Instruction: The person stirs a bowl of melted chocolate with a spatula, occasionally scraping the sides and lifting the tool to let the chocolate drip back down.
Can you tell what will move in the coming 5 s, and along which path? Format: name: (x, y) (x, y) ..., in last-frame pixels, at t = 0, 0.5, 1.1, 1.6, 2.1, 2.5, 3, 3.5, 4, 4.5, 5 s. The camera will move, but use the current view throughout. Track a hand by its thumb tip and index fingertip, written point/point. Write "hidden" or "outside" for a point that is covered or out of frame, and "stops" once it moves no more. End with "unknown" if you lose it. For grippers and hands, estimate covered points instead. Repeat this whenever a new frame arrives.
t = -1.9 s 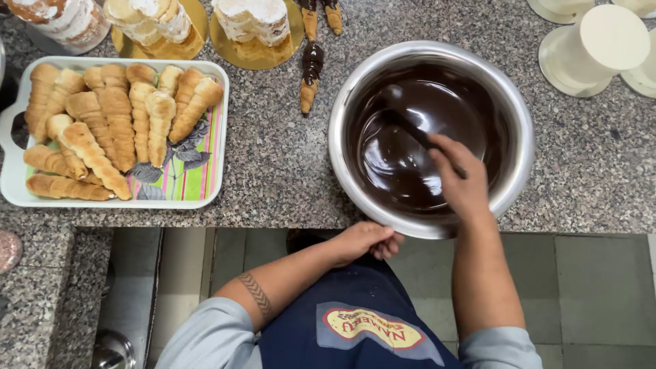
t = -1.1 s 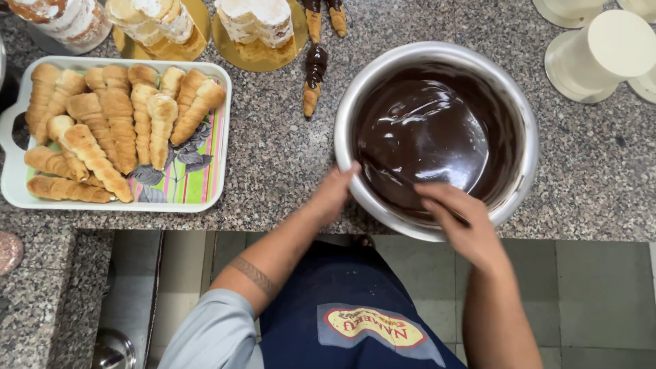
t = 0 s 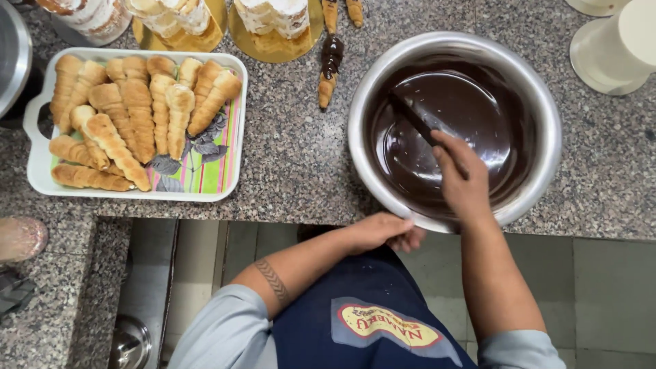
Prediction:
steel bowl of melted chocolate: (454, 133) (450, 129) (452, 129) (457, 129) (445, 131) (443, 131) (444, 143) stops
long metal spatula: (427, 135) (429, 140) (427, 177) (453, 182) (492, 182) (481, 179) (502, 191) (515, 179) (507, 168) (490, 161) (468, 171)
left hand: (409, 215)/(415, 234) (406, 214)/(411, 234) (364, 152)/(380, 161) (382, 170)/(392, 178) (370, 175)/(367, 159) (359, 169)/(356, 155) (359, 175)/(357, 158) stops
right hand: (433, 158)/(432, 142) (438, 157)/(436, 139) (445, 195)/(438, 178) (474, 193)/(468, 178) (515, 184)/(510, 171) (502, 180)/(496, 171) (527, 186)/(518, 179) (531, 173)/(525, 165) (526, 166)/(523, 157) (495, 167)/(493, 156) (477, 172)/(471, 163)

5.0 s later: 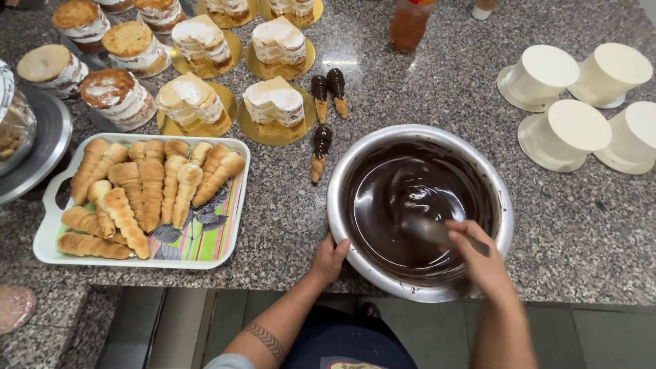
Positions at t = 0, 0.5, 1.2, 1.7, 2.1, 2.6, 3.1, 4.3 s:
long metal spatula: (447, 235) (459, 243) (459, 235) (444, 244) (440, 235) (447, 241) (456, 253) (461, 225)
right hand: (454, 235)/(449, 228) (476, 245)/(468, 237) (467, 235)/(463, 229) (454, 245)/(450, 237) (451, 234)/(448, 227) (459, 241)/(454, 233) (471, 253)/(463, 245) (475, 226)/(474, 221)

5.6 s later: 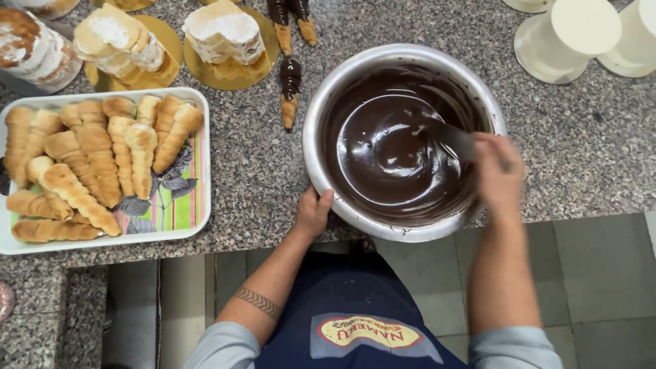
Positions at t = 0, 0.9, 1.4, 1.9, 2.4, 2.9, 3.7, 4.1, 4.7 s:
steel bowl of melted chocolate: (405, 142) (381, 149) (381, 146) (404, 141) (411, 141) stops
long metal spatula: (463, 144) (451, 157) (400, 154) (387, 150) (406, 137) (406, 138) (388, 171) (397, 192) (390, 154)
left hand: (329, 191)/(330, 180) (316, 199)/(318, 193) (324, 202)/(338, 214) (348, 200)/(362, 209) (365, 219)/(375, 236) (374, 228)/(383, 248) (350, 194)/(365, 204) (330, 178)/(347, 183) (368, 215)/(383, 228)
right hand: (480, 141)/(478, 134) (456, 165)/(454, 151) (403, 165)/(398, 150) (397, 172)/(392, 154) (413, 163)/(410, 145) (414, 164)/(412, 145) (398, 187)/(393, 169) (409, 202)/(403, 183) (401, 171)/(396, 152)

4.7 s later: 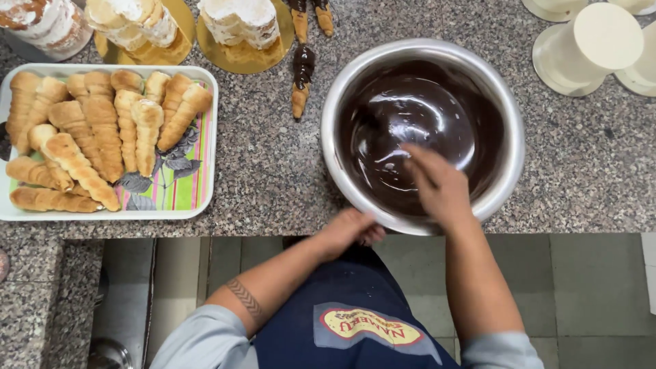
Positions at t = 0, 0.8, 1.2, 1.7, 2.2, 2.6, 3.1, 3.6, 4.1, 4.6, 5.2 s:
long metal spatula: (400, 150) (416, 204) (437, 201) (427, 206) (414, 199) (440, 204) (428, 202) (420, 183) (418, 173) (540, 138) (570, 155)
left hand: (371, 209)/(384, 222) (337, 167)/(352, 176) (338, 170)/(353, 180) (340, 170)/(358, 181) (335, 167)/(353, 175) (337, 171)/(355, 184) (339, 166)/(357, 174) (346, 169)/(365, 178) (354, 170)/(366, 178) (343, 173)/(356, 185) (342, 176)/(354, 189)
right hand: (409, 169)/(406, 149) (419, 218)/(414, 198) (440, 212)/(434, 196) (432, 210)/(425, 193) (424, 208)/(418, 191) (443, 209)/(436, 192) (437, 212)/(428, 193) (426, 199)/(420, 179) (426, 187)/(424, 168) (583, 136)/(576, 124) (582, 174)/(583, 158)

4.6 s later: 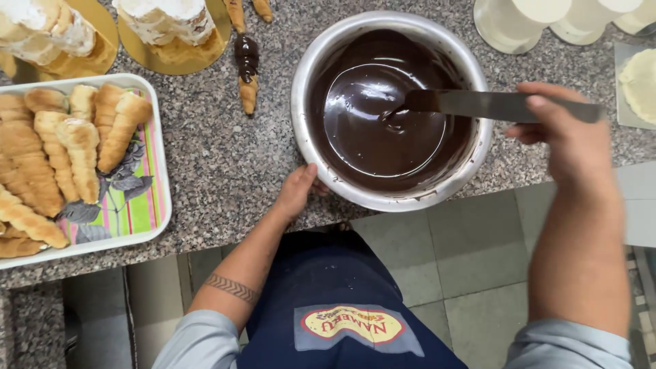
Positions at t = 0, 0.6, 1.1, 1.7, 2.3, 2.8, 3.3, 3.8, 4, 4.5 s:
steel bowl of melted chocolate: (392, 111) (391, 115) (392, 110) (384, 119) (388, 124) (384, 126) (380, 123) (384, 115) stops
long metal spatula: (497, 107) (527, 121) (508, 154) (504, 169) (523, 217) (491, 180) (535, 141) (457, 212) (482, 199) (498, 152)
left hand: (310, 165)/(325, 176) (310, 169)/(324, 180) (305, 159)/(322, 163) (294, 120)/(302, 121) (294, 103)/(300, 108) (290, 103)/(297, 108) (284, 95)/(290, 104) (364, 190)/(376, 197) (360, 189)/(371, 200) (364, 198)/(373, 203)
right hand: (537, 101)/(528, 89) (540, 138)/(539, 123) (529, 174)/(530, 160) (528, 186)/(524, 173) (572, 253)/(535, 235) (527, 196)/(524, 185) (577, 164)/(579, 152) (494, 239)/(492, 224) (512, 228)/(511, 212) (530, 176)/(529, 164)

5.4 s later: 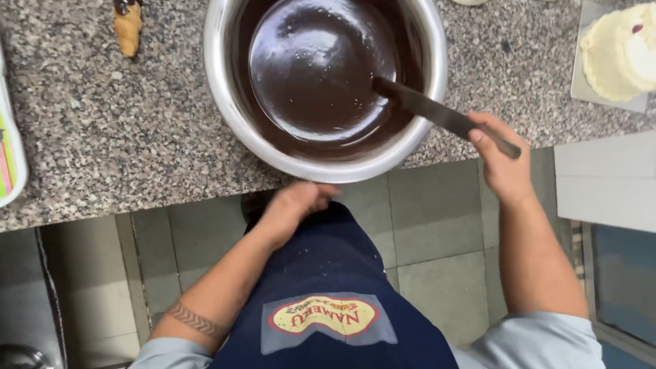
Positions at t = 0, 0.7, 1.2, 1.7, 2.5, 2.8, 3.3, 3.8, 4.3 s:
steel bowl of melted chocolate: (325, 70) (305, 85) (312, 56) (318, 53) (314, 64) (319, 67) (314, 66) stops
long metal spatula: (445, 117) (416, 177) (417, 161) (434, 145) (455, 154) (451, 152) (406, 170) (440, 145) (464, 114)
left hand: (307, 181)/(321, 182) (299, 183)/(308, 178) (275, 142)/(289, 143) (242, 112)/(257, 114) (251, 127)/(271, 137) (275, 152)/(293, 163) (254, 139)/(267, 142) (250, 135)/(263, 139) (256, 142)/(270, 146)
right hand: (473, 134)/(474, 118) (442, 209)/(448, 195) (446, 182)/(446, 163) (459, 177)/(459, 162) (478, 168)/(480, 151) (472, 174)/(473, 156) (450, 185)/(451, 169) (456, 177)/(459, 158) (489, 144)/(492, 124)

